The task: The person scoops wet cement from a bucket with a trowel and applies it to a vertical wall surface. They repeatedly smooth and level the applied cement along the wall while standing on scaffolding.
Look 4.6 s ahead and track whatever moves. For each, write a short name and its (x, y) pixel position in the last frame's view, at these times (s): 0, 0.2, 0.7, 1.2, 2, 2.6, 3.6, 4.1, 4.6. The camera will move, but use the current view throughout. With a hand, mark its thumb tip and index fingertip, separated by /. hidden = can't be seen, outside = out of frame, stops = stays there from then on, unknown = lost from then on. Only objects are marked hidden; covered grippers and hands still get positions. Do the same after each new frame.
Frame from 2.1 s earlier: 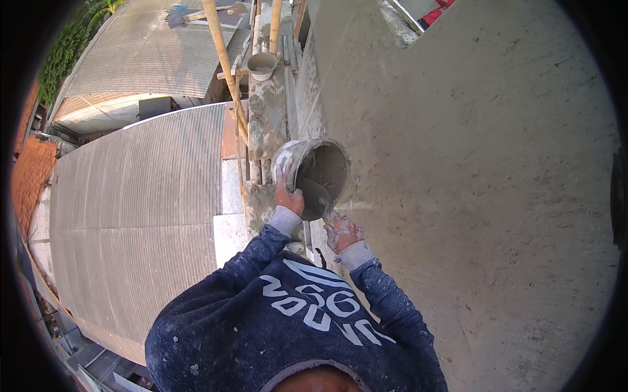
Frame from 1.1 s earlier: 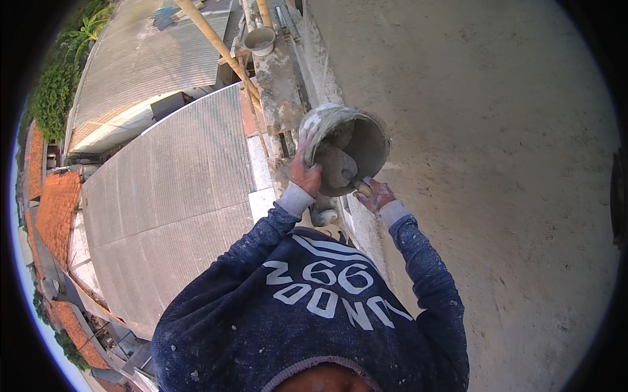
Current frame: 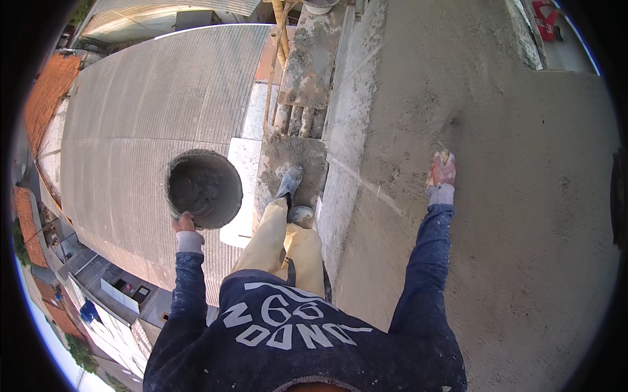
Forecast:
cement-coated dark bucket: (203, 189) (191, 215) (201, 229) (215, 216) (220, 197) (324, 163) (361, 170) (374, 180) (377, 176)
wooden-handled trowel: (446, 140) (453, 159) (427, 124) (436, 124) (361, 191) (354, 163) (391, 189) (396, 184) (370, 204)
left hand: (190, 211)/(181, 211) (182, 242)/(176, 247) (190, 253)/(194, 254) (202, 243)/(205, 243) (207, 220)/(208, 220) (289, 175)/(286, 151) (309, 177)/(313, 163) (325, 179)/(335, 154) (332, 179)/(343, 148)
right hand: (420, 161)/(425, 155) (441, 180)/(449, 179) (422, 140)/(436, 142) (428, 154)/(444, 145) (356, 217)/(368, 215) (353, 222)/(369, 193) (375, 244)/(391, 218) (376, 246)/(392, 221) (369, 249)/(384, 228)

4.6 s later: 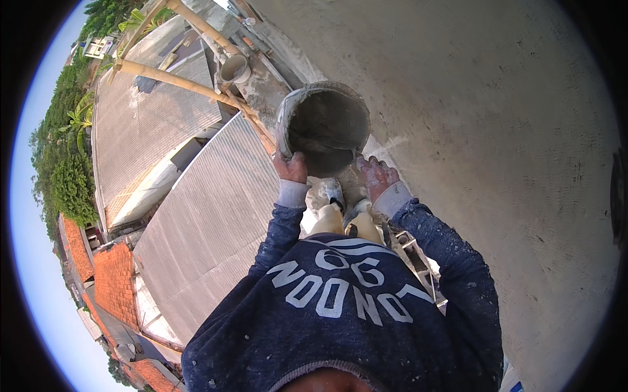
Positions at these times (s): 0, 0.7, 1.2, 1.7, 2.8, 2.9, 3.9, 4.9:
cement-coated dark bucket: (324, 129) (322, 134) (332, 143) (315, 153) (272, 259) (280, 246) (287, 249) (291, 245)
wooden-handled trowel: (336, 148) (357, 116) (335, 161) (330, 164) (423, 170) (412, 163) (387, 152) (378, 153)
left hand: (298, 156)/(290, 135) (302, 157)/(290, 128) (300, 168)/(297, 148) (301, 179)/(296, 174) (272, 279)/(274, 278) (278, 267)/(282, 266) (282, 268)/(284, 266) (285, 264)/(285, 261)
right hand: (371, 176)/(363, 152) (378, 160)/(375, 136) (353, 193)/(356, 170) (351, 196)/(355, 178) (425, 193)/(432, 186) (417, 185)/(424, 178) (394, 164)/(401, 156) (387, 174)/(390, 163)

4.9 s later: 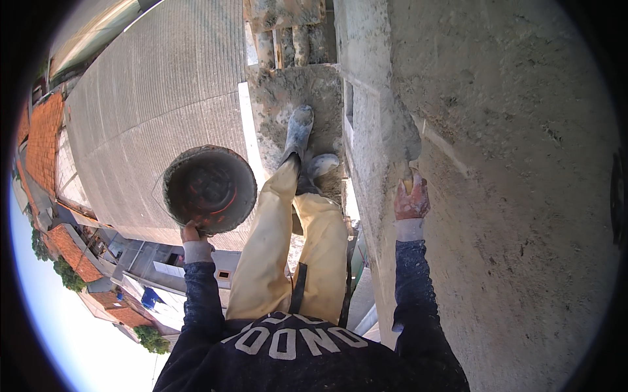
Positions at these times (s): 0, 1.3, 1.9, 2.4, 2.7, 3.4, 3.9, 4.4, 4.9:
cement-coated dark bucket: (209, 190) (208, 194) (208, 211) (197, 232) (194, 208) (251, 61) outside outside outside
wooden-handled trowel: (407, 143) (444, 132) (436, 167) (376, 190) (368, 196) (340, 129) (283, 5) outside outside
left hand: (194, 221)/(194, 213) (191, 222)/(195, 217) (202, 236)/(209, 234) (197, 253)/(201, 250) (189, 224)/(196, 222) (231, 87)/(222, 94) (250, 24)/(252, 29) outside outside
right hand: (399, 182)/(414, 170) (438, 167)/(451, 162) (437, 236)/(457, 217) (381, 222)/(388, 214) (364, 241)/(380, 230) (341, 187)/(361, 161) (281, 19)/(295, 15) (356, 180)/(362, 180) (298, 227)/(307, 227)

